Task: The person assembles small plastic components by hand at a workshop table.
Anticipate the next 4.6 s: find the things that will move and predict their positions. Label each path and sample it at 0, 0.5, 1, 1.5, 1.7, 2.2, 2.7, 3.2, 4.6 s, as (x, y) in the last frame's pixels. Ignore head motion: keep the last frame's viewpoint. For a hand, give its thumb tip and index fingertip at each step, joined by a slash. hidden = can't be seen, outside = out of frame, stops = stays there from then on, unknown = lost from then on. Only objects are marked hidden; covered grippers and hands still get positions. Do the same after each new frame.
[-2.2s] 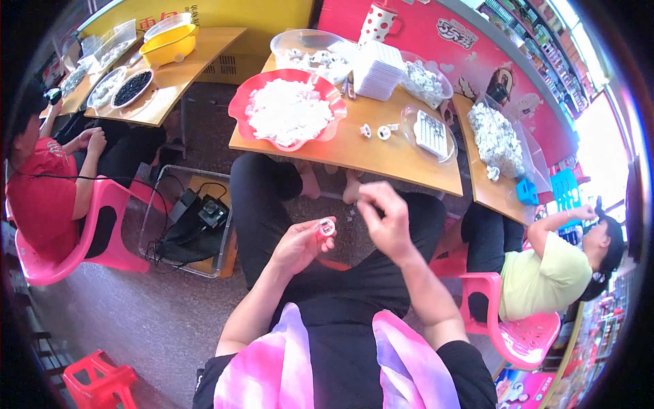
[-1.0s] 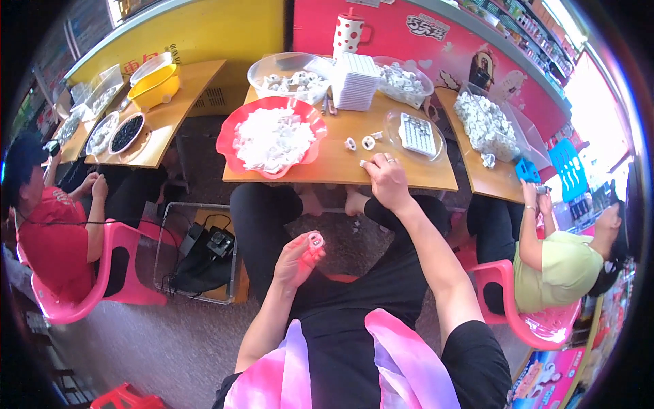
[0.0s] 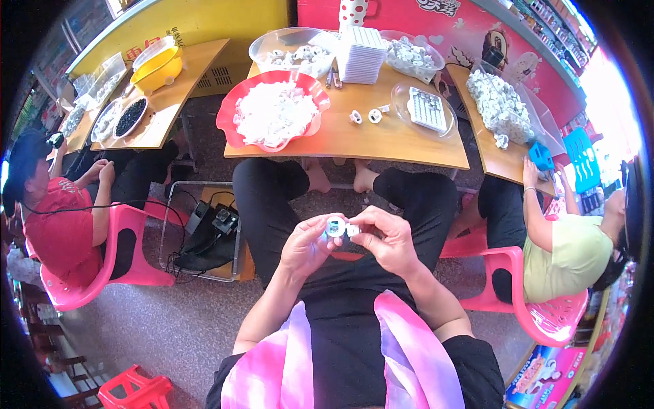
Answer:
round white plastic housing: (335, 227) (341, 233) (342, 235) (344, 232) (343, 234) (344, 237) stops
left hand: (321, 220)/(339, 214) (327, 225)/(344, 220) (328, 228)/(344, 224) (332, 226)/(346, 225) (338, 230)/(347, 224) (340, 237)/(349, 228) (343, 238)/(347, 227) stops
right hand: (354, 239)/(351, 227) (347, 241)/(345, 226) (343, 238)/(343, 226) (340, 241)/(343, 225) (341, 240)/(343, 229) (348, 239)/(345, 228) (352, 239)/(350, 234) (355, 236)/(356, 236) (353, 242)/(352, 235)

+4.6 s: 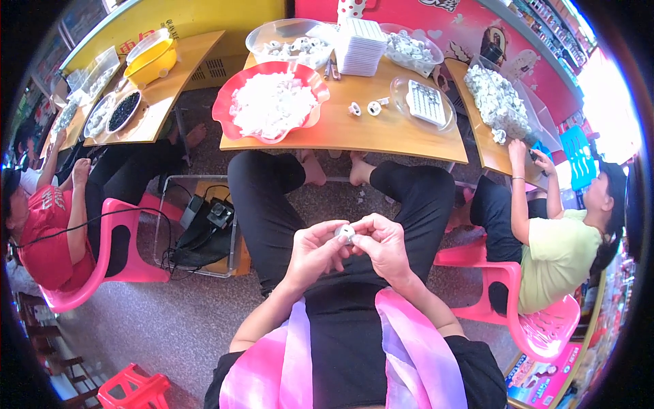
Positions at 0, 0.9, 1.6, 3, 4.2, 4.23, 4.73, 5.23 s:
round white plastic housing: (355, 108) (355, 108) (355, 108) (355, 108) (344, 209) (342, 210) (336, 213) (347, 216)
left hand: (344, 236)/(349, 224) (344, 233)/(348, 221) (346, 234)/(349, 222) (337, 229)/(337, 215) (336, 211)/(346, 196) (335, 210)/(346, 196) (323, 212)/(340, 202) (333, 216)/(350, 203)
right hand: (352, 236)/(352, 229) (354, 236)/(353, 225) (352, 239)/(354, 233) (408, 78)/(408, 76) (385, 170)/(388, 151) (398, 154)/(401, 138) (420, 113)/(425, 104) (427, 108)/(429, 108)

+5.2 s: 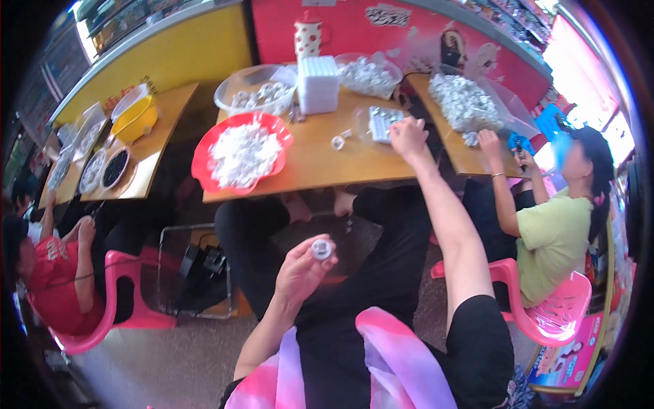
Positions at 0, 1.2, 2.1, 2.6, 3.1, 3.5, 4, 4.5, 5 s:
round white plastic housing: (322, 249) (330, 261) (324, 254) (321, 256) (317, 252) (319, 258) (327, 259) stops
left hand: (309, 251)/(325, 237) (318, 249)/(335, 254) (306, 244)/(330, 249) (305, 249)/(320, 246) (305, 252)/(316, 240) (308, 257)/(321, 244) (313, 254)/(329, 250) (319, 256)/(331, 253) (323, 259)/(335, 255)
right hand: (393, 130)/(395, 130) (338, 260)/(337, 255) (346, 261)/(344, 242) (410, 129)/(409, 124) (402, 140)/(399, 132) (397, 138)/(398, 136) (344, 250)/(346, 247) (338, 265)/(338, 261) (331, 263)/(330, 260)

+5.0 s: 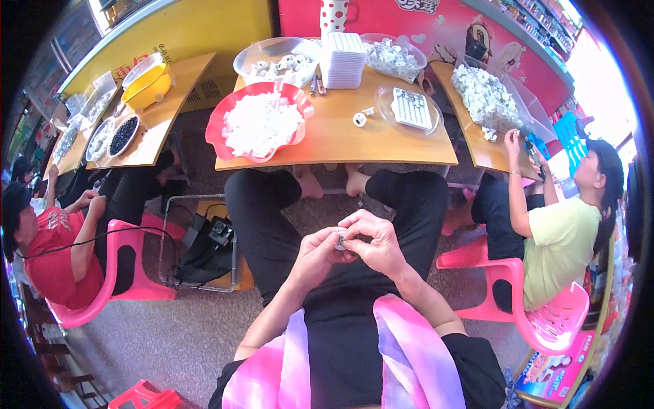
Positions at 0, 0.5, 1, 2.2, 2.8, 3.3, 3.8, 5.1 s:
round white plastic housing: (340, 239) (333, 242) (322, 235) (330, 229) (329, 229) (326, 229) (326, 228) (332, 234)
small white plastic cover: hidden hidden hidden (358, 137) (361, 149) (364, 151) (367, 153) (334, 232)
left hand: (337, 236)/(349, 233) (334, 238)/(340, 241) (323, 228)/(328, 232) (326, 233)/(336, 217) (322, 234)/(332, 218) (318, 233)/(329, 217) (315, 231)/(328, 218) (322, 237)/(333, 223)
right hand: (345, 241)/(344, 238) (341, 249)/(342, 243) (341, 243)/(343, 238) (362, 138)/(363, 140) (365, 148)/(359, 143) (377, 154)/(361, 151) (372, 155)/(368, 145) (343, 250)/(338, 235)

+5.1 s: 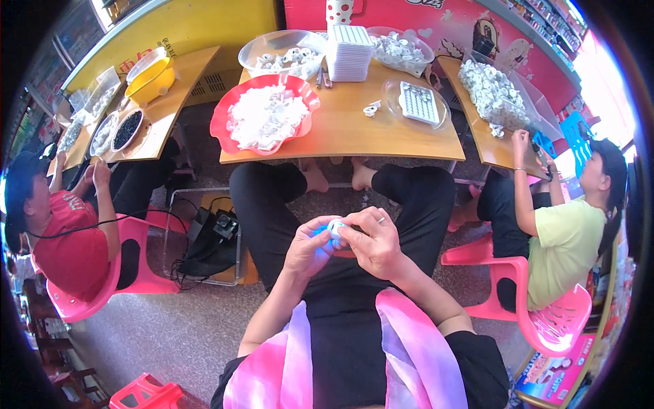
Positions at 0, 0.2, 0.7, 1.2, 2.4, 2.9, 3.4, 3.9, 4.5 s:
round white plastic housing: (336, 229) (335, 229) (333, 233) (333, 236) (343, 232) (345, 237) stops
left hand: (326, 232)/(338, 217) (326, 233)/(338, 219) (319, 224)/(342, 221) (322, 229)/(342, 226) (339, 231)/(346, 223) (344, 235)/(347, 225) stops

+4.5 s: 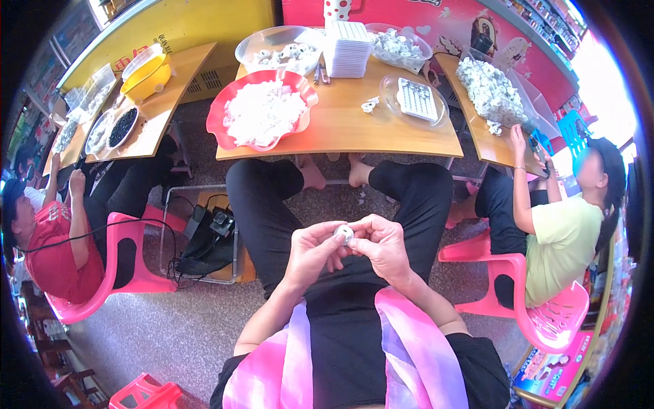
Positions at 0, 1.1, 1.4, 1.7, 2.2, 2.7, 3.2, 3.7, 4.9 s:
round white plastic housing: (343, 234) (345, 233) (346, 234) (346, 231) (409, 40) hidden hidden hidden hidden
round white plastic housing: (367, 106) (367, 106) (367, 106) (367, 106) (367, 106) (371, 102) (328, 162) (321, 213) (339, 212)
left hand: (342, 235)/(348, 226) (344, 233)/(348, 224) (344, 234)/(350, 224) (345, 232)/(348, 217) (331, 225)/(332, 215) (333, 226)/(336, 216) (321, 203)/(335, 193) (327, 210)/(337, 193) (324, 210)/(340, 199)
right hand: (350, 238)/(350, 229) (349, 234)/(348, 229) (352, 235)/(349, 228) (349, 229)/(348, 221) (424, 52)/(423, 47) (369, 116)/(376, 109) (350, 156)/(349, 149) (387, 151)/(383, 144) (418, 94)/(418, 92)

